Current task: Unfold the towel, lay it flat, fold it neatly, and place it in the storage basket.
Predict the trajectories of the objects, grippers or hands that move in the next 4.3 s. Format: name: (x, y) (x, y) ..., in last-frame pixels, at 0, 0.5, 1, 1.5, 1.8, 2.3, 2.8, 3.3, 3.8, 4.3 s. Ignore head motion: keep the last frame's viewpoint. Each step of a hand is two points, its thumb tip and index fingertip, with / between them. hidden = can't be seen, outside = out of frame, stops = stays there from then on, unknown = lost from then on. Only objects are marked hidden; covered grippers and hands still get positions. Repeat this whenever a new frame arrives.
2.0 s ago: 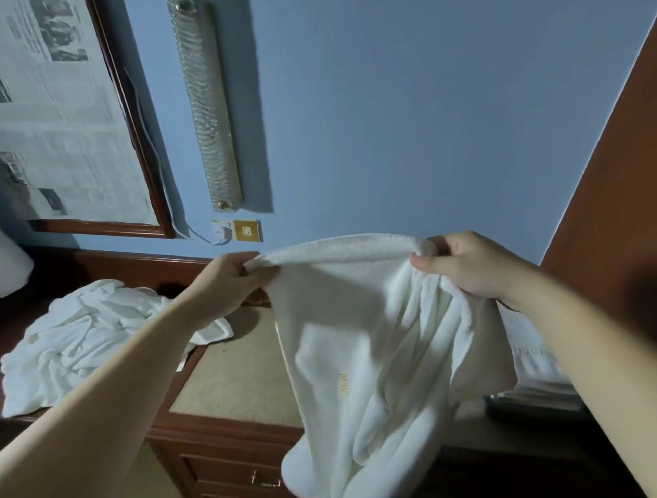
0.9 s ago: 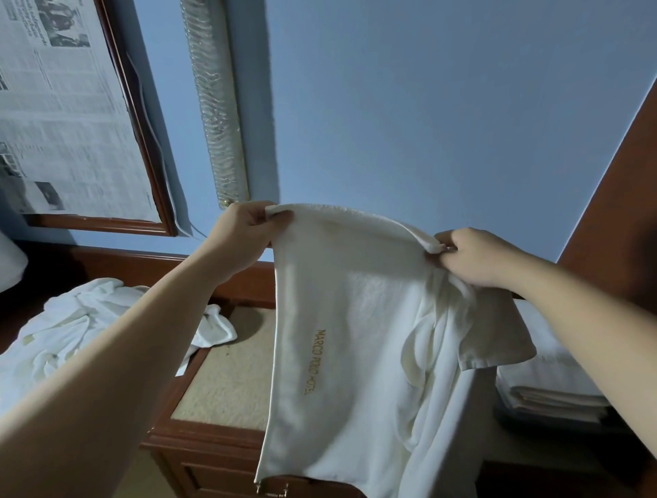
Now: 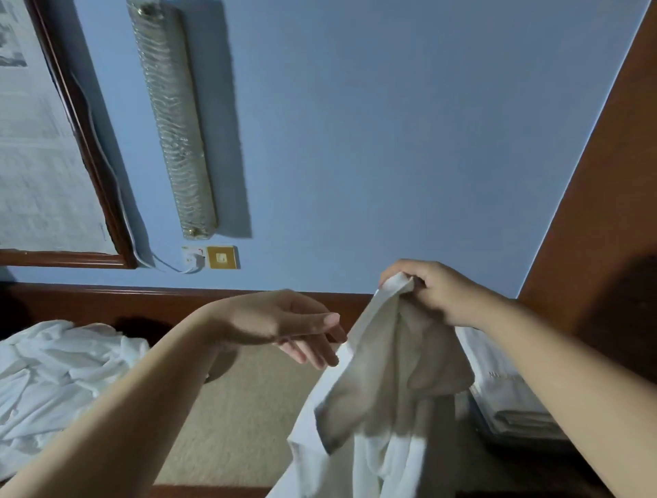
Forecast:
white towel with gold lettering: (375, 400) (379, 397) (401, 419) (379, 370) (365, 370) (394, 378) (411, 404) (420, 421) (370, 420) (378, 393)
left hand: (337, 319)/(340, 339) (380, 294)/(420, 280) (401, 335)/(405, 327) (371, 257)/(354, 259) (391, 260)/(372, 259) (358, 328)/(353, 335) (320, 336)/(312, 324) (291, 390)/(276, 398) (388, 270)/(381, 266) (360, 329)/(330, 344)
right hand: (412, 290)/(384, 290) (400, 287)/(383, 281) (395, 313)/(391, 315) (415, 279)/(403, 295) (390, 277)/(403, 266) (456, 237)/(446, 247) (539, 261)/(517, 270) (580, 249)/(552, 256) (376, 301)/(377, 283) (405, 254)/(438, 271)

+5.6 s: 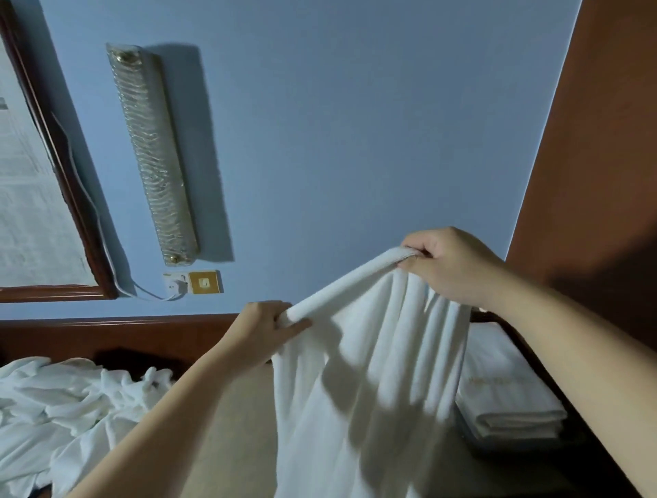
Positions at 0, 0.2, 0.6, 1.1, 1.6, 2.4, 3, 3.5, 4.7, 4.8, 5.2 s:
white towel with gold lettering: (370, 380) (381, 382) (356, 410) (374, 408) (320, 476) (341, 474) (347, 468) (338, 460) (327, 431) (323, 427) (288, 432)
left hand: (308, 321)/(294, 330) (281, 337)/(258, 350) (342, 290)/(335, 294) (267, 325)/(269, 339) (322, 363)/(316, 389) (343, 385)/(344, 370) (350, 379)/(344, 388) (317, 387)/(307, 382) (312, 337)/(314, 359) (316, 333)/(314, 350) (309, 336)/(307, 336)
right hand: (403, 260)/(427, 266) (437, 261)/(459, 270) (346, 322)/(355, 303) (407, 307)/(428, 309) (395, 382)/(369, 350) (378, 371)/(374, 346) (371, 370)/(358, 343) (329, 397)/(344, 387) (322, 327)/(325, 331) (322, 316)/(326, 325) (310, 327)/(316, 334)

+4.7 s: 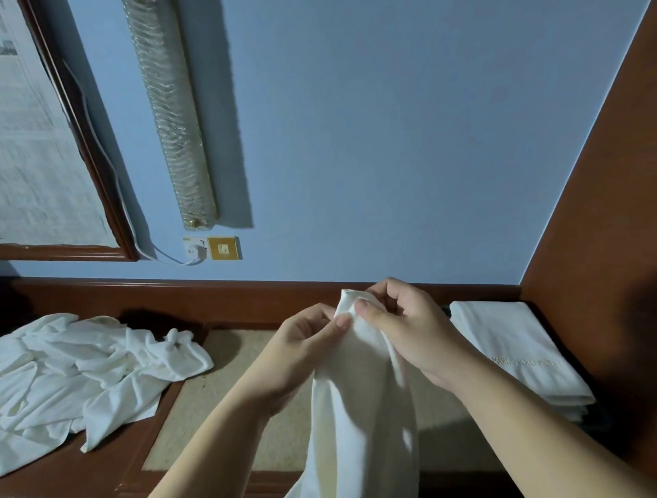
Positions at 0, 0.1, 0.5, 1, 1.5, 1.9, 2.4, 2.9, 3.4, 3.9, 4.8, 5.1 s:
white towel with gold lettering: (361, 411) (358, 406) (324, 412) (292, 476) outside outside outside outside outside outside outside outside
left hand: (347, 312)/(346, 335) (352, 308)/(348, 326) (348, 312)/(344, 311) (307, 392)/(290, 400) (310, 497)/outside (258, 471)/outside outside outside (385, 461)/(377, 463) (440, 442)/(415, 462) (452, 366)/(449, 397) (422, 365)/(421, 387)
right hand: (357, 302)/(361, 307) (359, 290)/(362, 300) (347, 301)/(354, 310) (318, 346)/(311, 345) (348, 427)/(345, 434) (463, 338)/(456, 339) (453, 338)/(451, 341) (454, 341)/(452, 344) (410, 397)/(402, 390) (450, 398)/(445, 387) (417, 480)/(428, 423) (399, 459)/(413, 447)

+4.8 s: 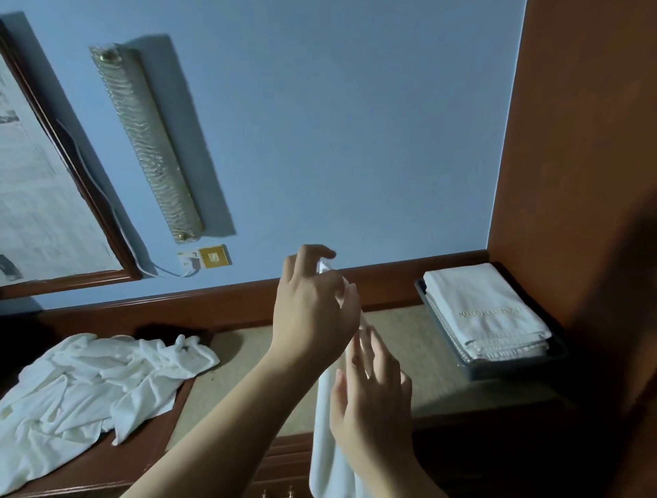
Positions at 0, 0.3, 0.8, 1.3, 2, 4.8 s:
white towel with gold lettering: (328, 421) (334, 418) (327, 420) (336, 418) (333, 430) (318, 377)
left hand: (346, 284)/(344, 303) (332, 290)/(331, 304) (251, 316)/(247, 329) (246, 336)/(233, 343) (269, 356)/(269, 353) unknown
right hand: (343, 375)/(352, 338) (343, 375)/(354, 366) (365, 381)/(398, 393) (363, 349)/(383, 363) (383, 397)/(419, 386) (395, 291)/(402, 295)

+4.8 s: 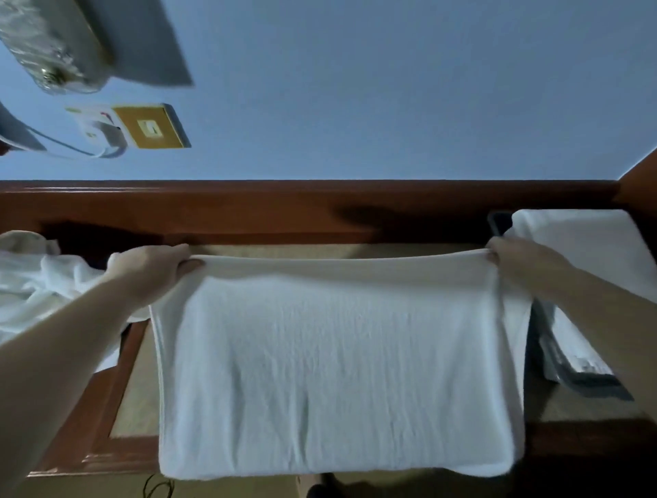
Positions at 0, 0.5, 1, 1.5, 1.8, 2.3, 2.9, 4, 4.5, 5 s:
white towel with gold lettering: (339, 365) (339, 352) (329, 319) (333, 337) (334, 338) (337, 344) (337, 345) (330, 343) (322, 343) (335, 343)
right hand: (488, 255)/(499, 263) (457, 261)/(464, 258) (435, 245)/(450, 242) (444, 244)/(448, 246) (426, 254)/(446, 245) (387, 285)/(404, 267) (315, 334)/(328, 298) (307, 346)/(306, 317) (425, 291)/(436, 281) (463, 261)/(470, 270)

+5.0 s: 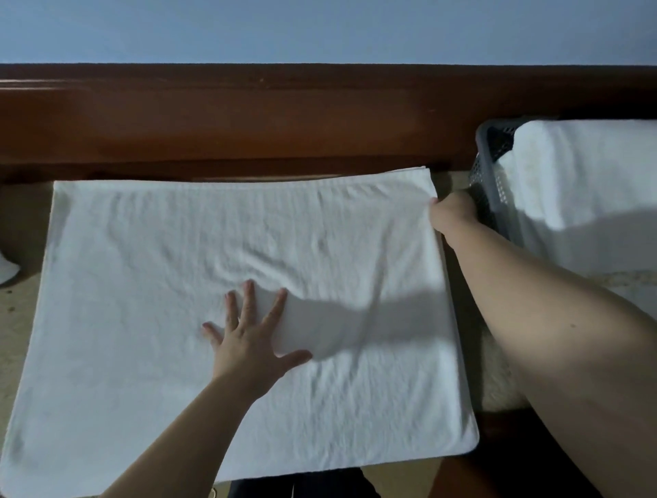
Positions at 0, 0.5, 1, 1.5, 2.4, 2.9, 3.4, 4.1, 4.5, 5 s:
white towel with gold lettering: (246, 323) (244, 326) (241, 330) (250, 336) (210, 330) (195, 338) (241, 361) (311, 354) (303, 344) (297, 343)
left hand: (312, 350)/(280, 286) (316, 355)/(283, 286) (310, 358)/(284, 289) (293, 345)/(277, 298) (58, 271)/(58, 283) (44, 270)/(53, 271) (133, 225)/(139, 217) (241, 277)/(303, 263) (276, 257)/(310, 266) (273, 200)/(278, 199)
right hand: (436, 199)/(445, 210) (442, 306)/(445, 314) (463, 361)/(463, 356) (423, 380)/(445, 356) outside/(14, 430) (16, 426)/(40, 415) (142, 452)/(155, 445) (301, 480)/(296, 479) outside/(290, 481) outside

